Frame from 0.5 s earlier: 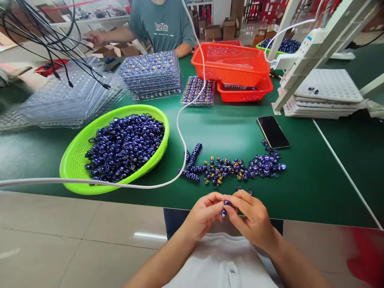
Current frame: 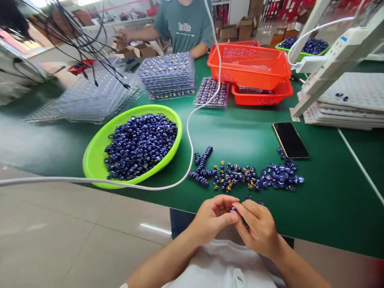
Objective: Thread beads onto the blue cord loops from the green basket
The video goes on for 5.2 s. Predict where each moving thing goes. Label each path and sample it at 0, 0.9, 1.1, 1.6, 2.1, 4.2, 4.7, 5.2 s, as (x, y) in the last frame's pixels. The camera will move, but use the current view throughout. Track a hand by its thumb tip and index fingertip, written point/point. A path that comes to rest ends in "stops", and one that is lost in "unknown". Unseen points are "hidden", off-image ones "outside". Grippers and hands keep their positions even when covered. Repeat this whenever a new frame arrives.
small blue bead piece: (234, 210) (159, 160) hidden hidden hidden hidden hidden hidden
left hand: (241, 217)/(239, 202) (154, 161)/(155, 157) (142, 147)/(142, 140) (211, 183)/(215, 176) (202, 178)/(207, 173) (190, 172)/(188, 160) unknown
right hand: (238, 214)/(231, 205) (232, 210)/(223, 196) (237, 209)/(227, 199) (267, 191)/(262, 183) (266, 187)/(262, 181) unknown

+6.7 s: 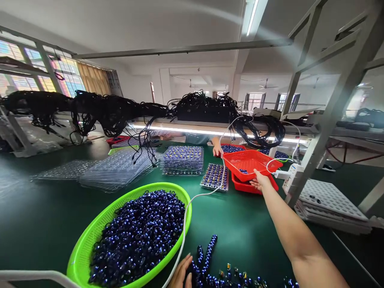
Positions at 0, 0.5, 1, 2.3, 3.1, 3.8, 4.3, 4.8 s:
red perforated plastic tray: (251, 163) (253, 163) hidden (275, 258) (279, 216) (279, 224) (271, 222) (283, 217)
bunch of stacked blue beads: (243, 171) (244, 172) hidden outside (271, 254) hidden hidden hidden

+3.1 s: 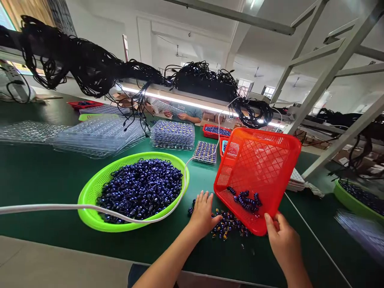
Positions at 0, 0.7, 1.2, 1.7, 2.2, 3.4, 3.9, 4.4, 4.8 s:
red perforated plastic tray: (257, 176) (252, 181) (245, 182) (251, 178) (246, 184) (323, 236) (319, 231) (313, 226) (313, 226)
bunch of stacked blue beads: (246, 201) hidden hidden hidden (196, 199) hidden (209, 199) (202, 200) (203, 201)
left hand: (220, 218)/(213, 195) (234, 203)/(234, 196) (216, 200)/(216, 195) (207, 199)/(205, 195) (227, 196)/(227, 196) unknown
right hand: (266, 215)/(267, 219) (265, 218)/(265, 223) (263, 215)/(263, 220) (270, 215)/(269, 219) (273, 224)/(270, 229) outside unknown

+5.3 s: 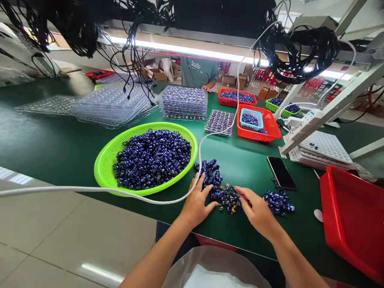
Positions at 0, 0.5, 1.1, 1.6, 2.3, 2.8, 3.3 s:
left hand: (213, 201)/(213, 186) (215, 198)/(216, 188) (210, 199)/(210, 193) (208, 197)/(208, 190) (209, 198)/(209, 190) (215, 187)/(218, 179) (212, 192)/(215, 181)
right hand: (241, 197)/(233, 189) (225, 188)/(218, 185) (221, 191)/(218, 189) (221, 193)/(218, 191) (229, 176)/(228, 176) (224, 177)/(222, 173) (224, 179)/(225, 178)

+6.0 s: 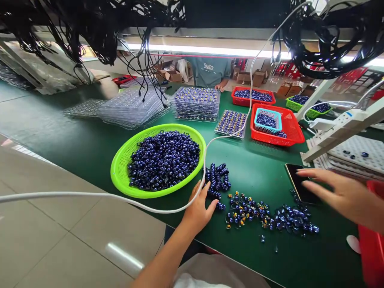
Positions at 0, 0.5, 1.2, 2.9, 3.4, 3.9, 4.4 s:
left hand: (215, 199)/(211, 183) (212, 198)/(209, 184) (211, 198)/(208, 184) (212, 197)/(206, 180) (209, 194)/(205, 181) stops

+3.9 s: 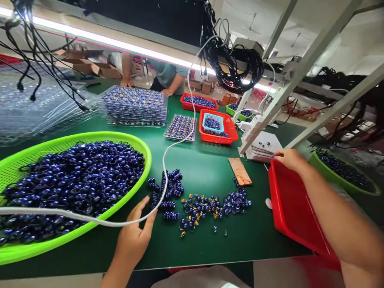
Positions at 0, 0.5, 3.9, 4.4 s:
right hand: (275, 157)/(274, 155) (242, 162)/(243, 159) unknown

